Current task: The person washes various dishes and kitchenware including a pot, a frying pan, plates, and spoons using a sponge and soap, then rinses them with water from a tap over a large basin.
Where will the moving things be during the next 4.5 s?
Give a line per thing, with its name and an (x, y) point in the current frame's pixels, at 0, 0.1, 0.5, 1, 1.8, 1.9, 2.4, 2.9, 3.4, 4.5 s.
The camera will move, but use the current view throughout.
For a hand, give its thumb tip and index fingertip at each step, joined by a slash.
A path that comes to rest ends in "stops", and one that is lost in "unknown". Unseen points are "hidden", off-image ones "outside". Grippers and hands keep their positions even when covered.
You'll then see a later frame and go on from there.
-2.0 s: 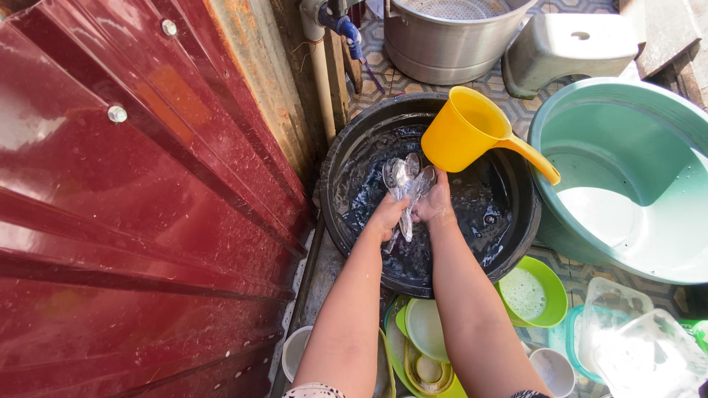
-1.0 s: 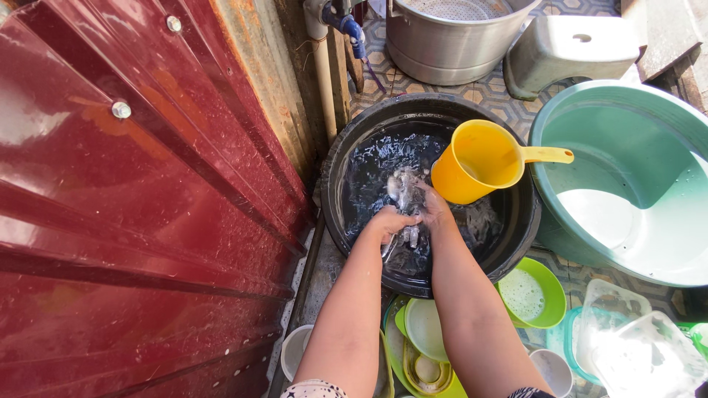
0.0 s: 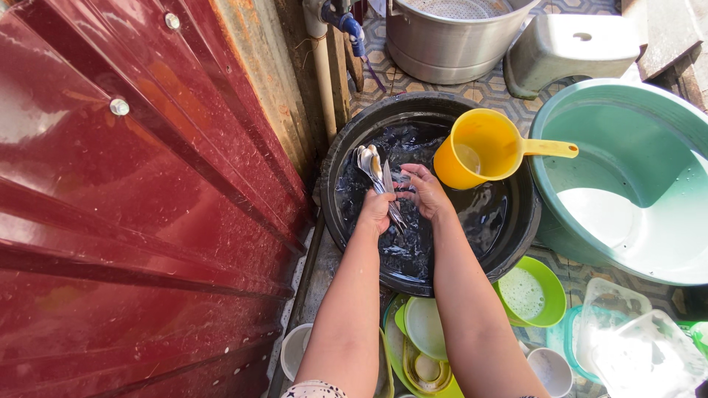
bunch of metal spoons and a knife: (377, 179) (377, 180) (376, 186) (381, 185) (371, 185) (372, 186) (378, 190) (376, 186) (382, 193) (388, 201)
left hand: (395, 196)/(395, 182) (396, 196)/(395, 183) (391, 198)/(390, 189) (396, 202)/(382, 201) (387, 192)/(377, 192) (385, 192)/(377, 191) (385, 188)/(383, 186) (392, 184)/(393, 183) (392, 190)/(390, 188) (406, 203)/(405, 202)
right hand: (405, 173)/(403, 169) (404, 174)/(401, 170) (397, 181)/(392, 180) (391, 186)/(388, 159) (392, 191)/(391, 169) (392, 193)/(394, 175) (401, 202)/(402, 202) (398, 194)/(399, 194) (423, 180)/(422, 180) (408, 185)/(399, 180)

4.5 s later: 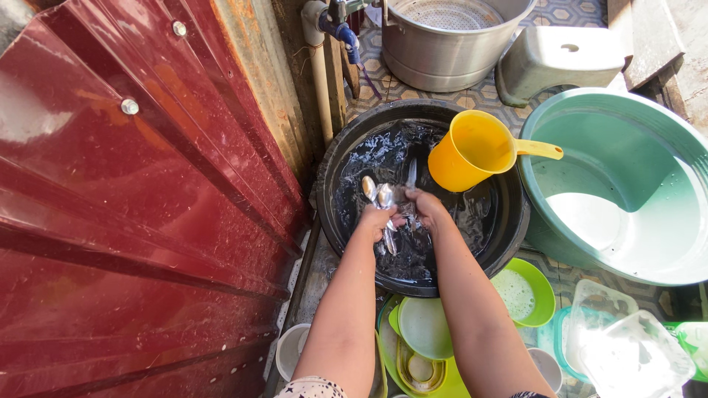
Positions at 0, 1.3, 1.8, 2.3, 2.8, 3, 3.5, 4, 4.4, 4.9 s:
bunch of metal spoons and a knife: (383, 203) (396, 206) (401, 197) (408, 194) (394, 195) (401, 212) (383, 200) (390, 196) (397, 198) (394, 219)
left hand: (401, 206)/(399, 205) (400, 216)/(393, 214) (383, 208)/(385, 197) (383, 215)/(382, 215) (409, 204)/(405, 209) (415, 225)/(410, 229) (393, 201)/(392, 197) (391, 184)/(398, 200) (388, 190)/(392, 205) (383, 210)/(379, 206)
right hand: (403, 188)/(394, 183) (398, 195)/(397, 193) (408, 177)/(411, 178) (429, 162)/(425, 162) (405, 173)/(412, 180) (404, 180)/(404, 173) (401, 196)/(401, 190) (399, 186)/(395, 176) (400, 183)/(393, 181) (385, 212)/(385, 212)

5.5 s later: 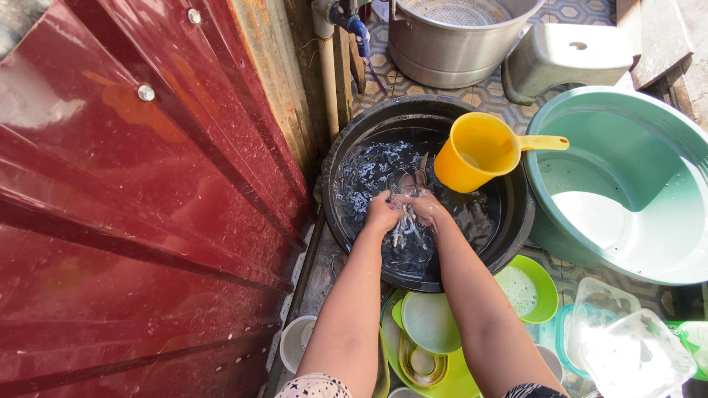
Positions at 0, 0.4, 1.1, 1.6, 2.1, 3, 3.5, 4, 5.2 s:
bunch of metal spoons and a knife: (408, 203) (410, 205) (701, 145) (566, 204) (583, 219) stops
yellow plastic water dipper: (478, 151) (478, 151) (478, 151) (478, 151) (478, 151) (478, 151) (478, 151) (478, 151) (446, 219)
left hand: (405, 211)/(394, 195) (361, 186)/(368, 186) (379, 197)/(379, 195) (382, 196)/(376, 194) (390, 197)/(389, 190) unknown
right hand: (400, 199)/(402, 197) (402, 204)/(408, 192) (593, 149)/(602, 130) (523, 217)/(525, 211) (548, 206)/(548, 200) outside outside (644, 271)/(634, 258) (489, 218)/(489, 219)

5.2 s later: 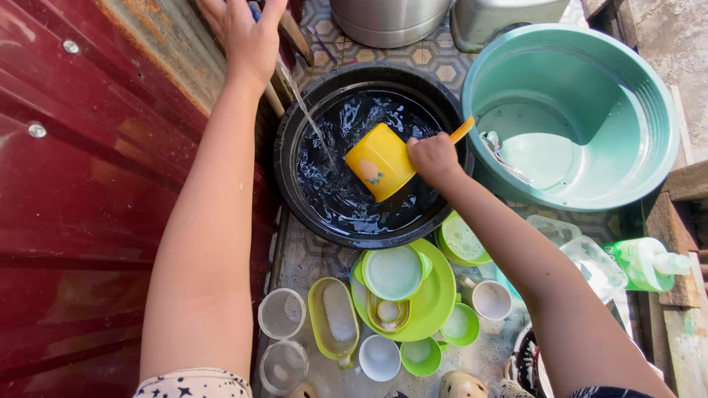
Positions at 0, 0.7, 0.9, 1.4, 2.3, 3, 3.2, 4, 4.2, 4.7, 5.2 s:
yellow plastic water dipper: (382, 161) (482, 180) (514, 198) (525, 193) (544, 157) (371, 119) (371, 117) (360, 97) (370, 117) (359, 112) (353, 99)
white mug with pink pattern: (490, 300) (490, 300) (491, 282) (506, 273) (351, 177) (350, 177) (352, 180) (360, 174) (354, 174) (365, 174) (353, 178)
left hand: outside (498, 316)/(490, 265) (492, 305)/(486, 260) (513, 295)/(493, 240) (365, 182)/(335, 155) (356, 189)/(336, 160) (364, 197)/(349, 170) (347, 156)/(359, 157) (342, 146)/(360, 156) (376, 191)/(356, 156) (367, 198)/(350, 163)
right hand: (419, 152)/(420, 152) (496, 218)/(495, 205) (522, 240)/(532, 221) (532, 238)/(544, 212) (531, 196)/(538, 212) (386, 149)/(394, 147) (375, 142)/(377, 150) (386, 129)/(391, 121) (395, 144)/(400, 141) (374, 144)/(374, 145) (366, 138)/(378, 130)

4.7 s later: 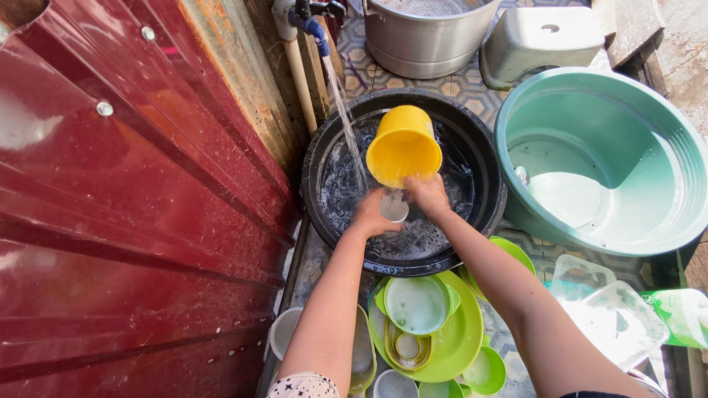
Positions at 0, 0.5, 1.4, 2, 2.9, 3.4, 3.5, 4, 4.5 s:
yellow plastic water dipper: (404, 147) (401, 134) (442, 140) stops
white mug with pink pattern: (393, 208) (380, 210) (384, 216) (395, 208) (390, 205) (419, 175) (441, 162) (596, 176) (580, 210)
large teal plastic basin: (601, 160) (601, 160) (603, 142) (603, 158) stops
left hand: (402, 226)/(385, 189) (392, 233)/(378, 195) (386, 236)/(378, 198) (402, 221)/(388, 187) (376, 193)/(374, 191) (385, 173)/(391, 159) (400, 167)/(407, 157) (415, 194)/(416, 190) (404, 205)/(405, 201)
right hand: (407, 180)/(406, 181) (400, 173)/(412, 166) (575, 209)/(569, 200) (433, 237)/(429, 236) (391, 183)/(379, 200) (414, 164)/(418, 152) (436, 158)/(444, 134) (566, 175)/(599, 145) (573, 218)/(595, 188)

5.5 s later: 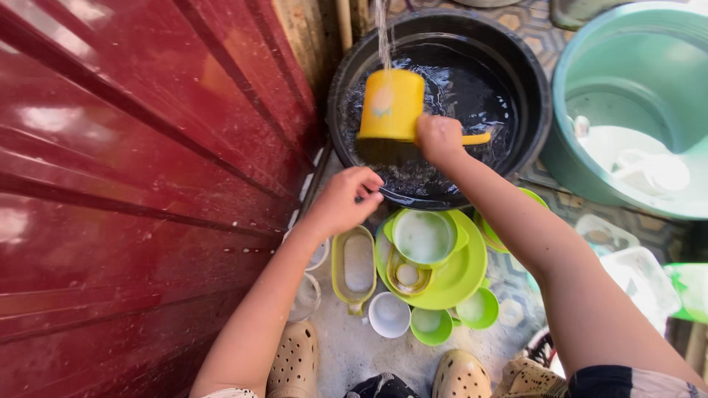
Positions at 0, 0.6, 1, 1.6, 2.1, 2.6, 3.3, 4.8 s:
yellow plastic water dipper: (392, 107) (572, 149) outside outside (483, 59) (426, 85) (460, 21) (434, 47)
green plastic cup: (476, 306) (481, 305) (538, 225) (537, 208) (399, 140) (397, 147) (408, 130) (414, 124)
left hand: (378, 197)/(377, 186) (470, 305)/(498, 284) (540, 258)/(565, 204) (531, 172)/(557, 196) (409, 155)/(399, 116) (393, 160)/(391, 134) (395, 106)/(411, 116) (404, 111)/(412, 111)
right hand: (415, 135)/(425, 126) (496, 170)/(498, 176) (574, 163)/(570, 157) (595, 152)/(593, 144) (475, 116)/(480, 112) (431, 133)/(449, 136) (458, 90)/(477, 88) (449, 90)/(460, 98)

